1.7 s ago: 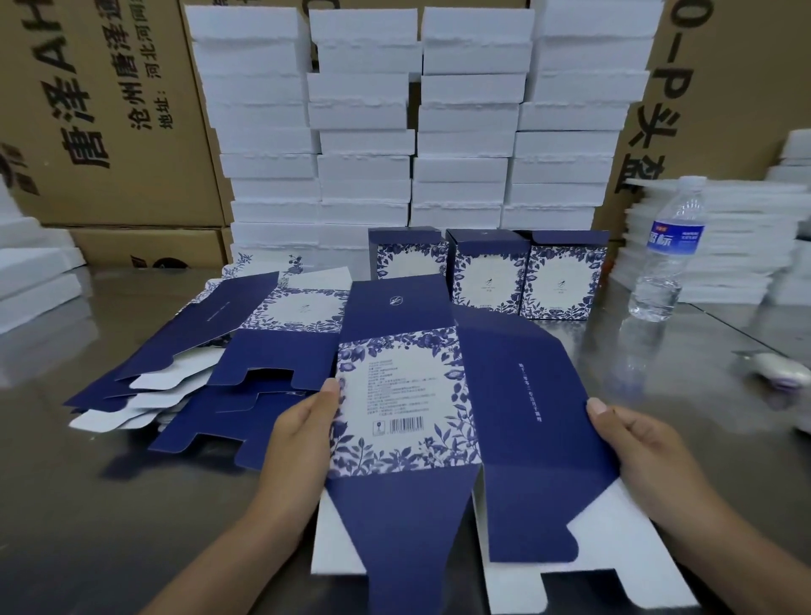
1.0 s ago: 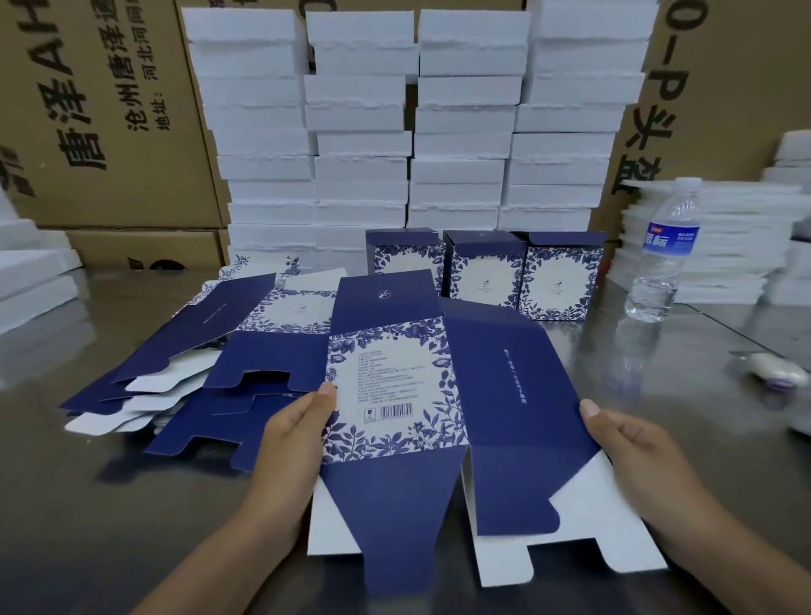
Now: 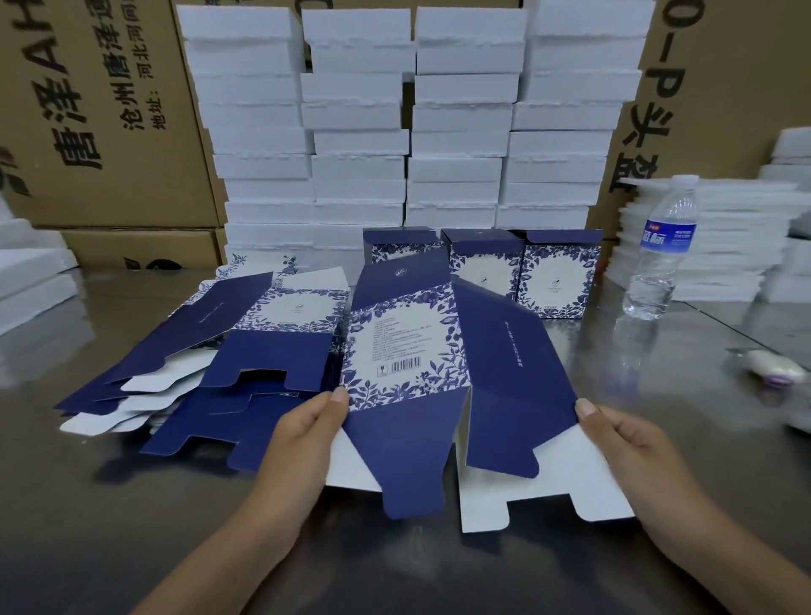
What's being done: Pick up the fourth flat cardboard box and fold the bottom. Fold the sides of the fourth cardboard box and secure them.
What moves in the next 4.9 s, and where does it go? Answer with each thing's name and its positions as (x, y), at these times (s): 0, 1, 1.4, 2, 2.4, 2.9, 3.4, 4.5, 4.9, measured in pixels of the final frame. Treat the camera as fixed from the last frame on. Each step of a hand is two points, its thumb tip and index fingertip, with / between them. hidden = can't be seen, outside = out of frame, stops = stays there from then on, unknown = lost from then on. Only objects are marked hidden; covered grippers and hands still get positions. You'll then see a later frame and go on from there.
navy and white floral cardboard box: (456, 374) (438, 374) (459, 370) (435, 366) (423, 376) (443, 383) (437, 381) (478, 345) (474, 349)
left hand: (344, 386)/(377, 401) (358, 391)/(385, 405) (383, 467)/(402, 376) (403, 427)/(380, 374) (351, 415)/(374, 427) (370, 405)/(370, 470) (364, 407)/(352, 472) (433, 430)/(426, 484) (464, 442)/(449, 496)
right hand: (575, 400)/(556, 444) (527, 440)/(509, 413) (567, 418)/(536, 423) (539, 428)/(522, 455) (541, 441)/(516, 453) (477, 488)/(490, 398) (501, 429)/(507, 495) (502, 423)/(532, 503) (482, 437)/(519, 535)

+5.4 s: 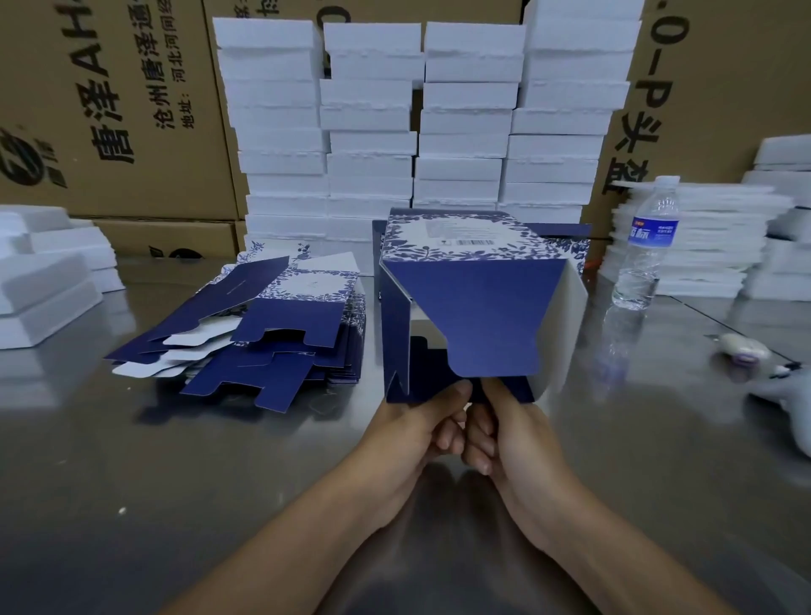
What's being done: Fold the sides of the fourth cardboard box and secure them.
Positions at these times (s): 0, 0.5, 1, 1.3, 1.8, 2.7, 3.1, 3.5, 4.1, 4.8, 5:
navy and white floral cardboard box: (471, 304) (478, 304) (459, 320) (463, 321) (472, 332) (443, 356) (452, 369) (458, 367) (451, 361) (444, 357) (427, 356)
left hand: (473, 385)/(460, 424) (425, 365)/(418, 409) (403, 351)/(415, 409) (402, 341)/(400, 412) (437, 356)/(401, 293) (443, 346)/(407, 302) (430, 334)/(411, 320) (455, 354)/(424, 328) (449, 354)/(417, 326) (417, 336)/(404, 327) (381, 320)/(380, 323)
right hand: (477, 364)/(496, 439) (495, 360)/(519, 422) (511, 356)/(520, 401) (516, 353)/(535, 332) (486, 364)/(529, 308) (509, 355)/(518, 368) (498, 361)/(521, 395) (517, 355)/(523, 394) (483, 380)/(496, 413) (474, 400)/(504, 428) (459, 414)/(492, 432)

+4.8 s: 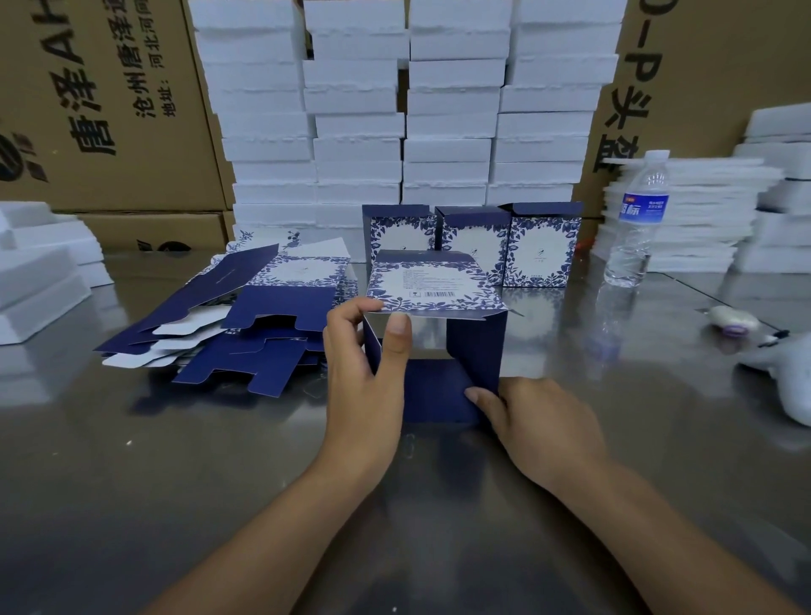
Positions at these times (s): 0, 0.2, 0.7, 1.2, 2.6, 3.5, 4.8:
navy and white floral cardboard box: (435, 335) (418, 334) (420, 328) (438, 334) (465, 348) (451, 347) (462, 342)
left hand: (405, 312)/(393, 305) (369, 298)/(369, 302) (356, 304)/(367, 305) (365, 296)/(388, 305) (430, 344)/(394, 363) (398, 334)/(377, 370) (422, 379)/(385, 410)
right hand: (467, 378)/(497, 404) (452, 392)/(485, 408) (466, 377)/(506, 412) (469, 361)/(500, 388) (533, 298)/(530, 329) (503, 316)/(473, 303) (512, 307)/(492, 307)

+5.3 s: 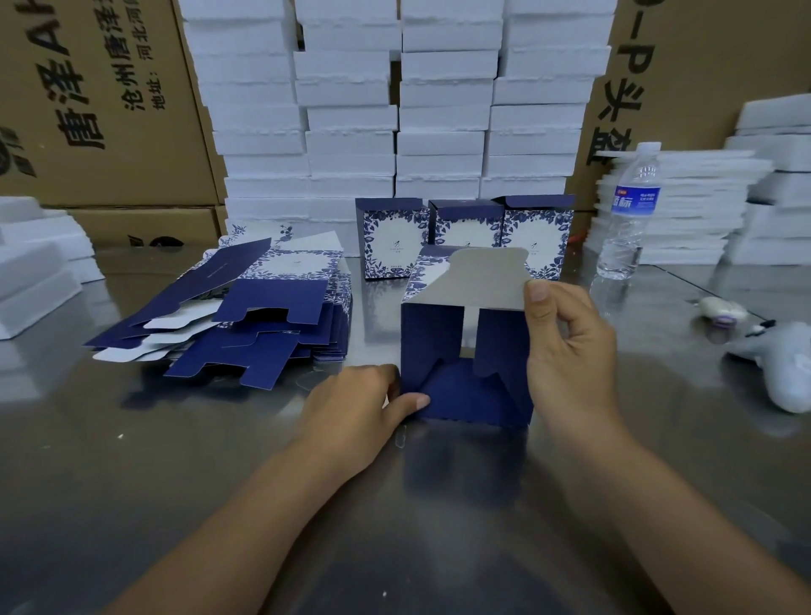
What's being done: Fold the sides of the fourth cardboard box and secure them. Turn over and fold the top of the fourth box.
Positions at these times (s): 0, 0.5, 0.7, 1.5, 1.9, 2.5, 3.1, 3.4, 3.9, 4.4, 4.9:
navy and white floral cardboard box: (465, 335) (460, 329) (457, 329) (461, 336) (443, 343) (446, 355) (446, 359) (447, 355) (447, 352) (447, 347) (450, 340)
left hand: (427, 384)/(387, 404) (425, 373)/(388, 406) (415, 355)/(379, 395) (442, 373)/(390, 277) (424, 333)/(404, 298) (433, 326)/(434, 318) (431, 327)/(435, 325) (428, 326)/(426, 322) (408, 313)/(412, 312) (392, 308)/(400, 308) (384, 302)/(406, 297)
right hand: (536, 280)/(510, 291) (516, 292)/(500, 292) (510, 290)/(492, 293) (471, 345)/(499, 288) (460, 347)/(472, 279) (472, 315)/(470, 316) (470, 317)/(471, 317) (481, 313)/(480, 311) (488, 311)/(483, 312) (501, 304)/(496, 314) (524, 288)/(512, 296)

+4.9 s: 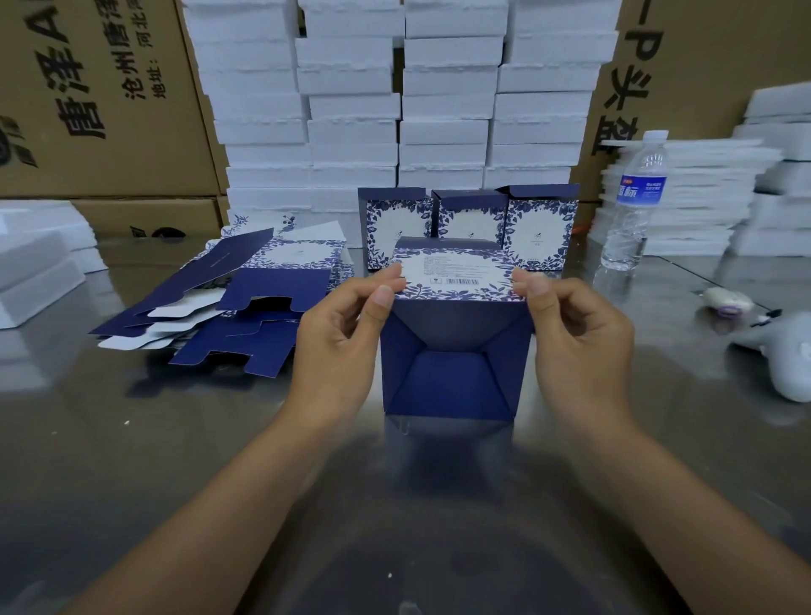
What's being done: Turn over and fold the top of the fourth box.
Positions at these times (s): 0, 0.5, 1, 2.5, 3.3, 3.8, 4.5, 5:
navy and white floral cardboard box: (455, 327) (430, 321) (452, 286) (446, 256) (446, 279) (464, 287) (412, 269) (450, 284)
left hand: (389, 289)/(410, 284) (366, 310)/(379, 298) (359, 305)/(383, 299) (476, 353)/(357, 208) (458, 374)/(392, 231) (473, 396)/(426, 255) (461, 363)/(391, 228) (439, 339)/(438, 303)
right hand: (529, 275)/(518, 283) (493, 304)/(493, 309) (521, 284)/(493, 291) (431, 360)/(557, 220) (475, 358)/(446, 316) unknown

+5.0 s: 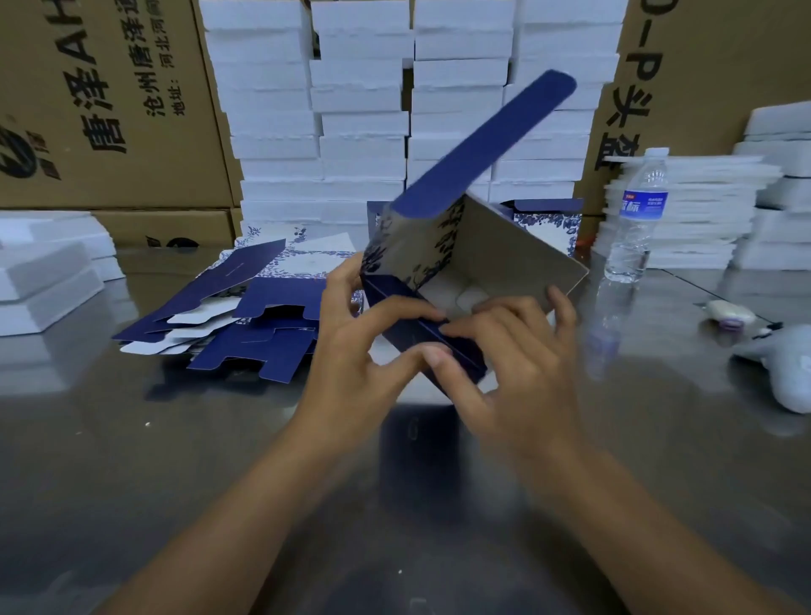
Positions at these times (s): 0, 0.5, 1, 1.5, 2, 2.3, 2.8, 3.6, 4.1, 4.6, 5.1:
navy and white floral cardboard box: (459, 294) (466, 309) (461, 329) (463, 339) (454, 345) (444, 356) (437, 367) (450, 381) (478, 394) (496, 404) (497, 415)
left hand: (448, 346)/(447, 312) (440, 329)/(442, 349) (411, 308)/(418, 324) (389, 294)/(401, 305) (376, 289)/(386, 294) (372, 281)/(384, 275) (354, 285)/(366, 266) (366, 290)/(389, 271) (387, 297)/(416, 282) (391, 299)/(413, 285) (413, 291)/(428, 289)
right hand: (436, 329)/(450, 331) (460, 311)/(477, 345) (475, 311)/(487, 339) (502, 301)/(509, 339) (508, 296)/(513, 334) (506, 303)/(486, 299) (537, 275)/(527, 310) (520, 303)/(554, 339) (522, 313)/(516, 347) (537, 310)/(558, 324) (540, 308)/(534, 307)

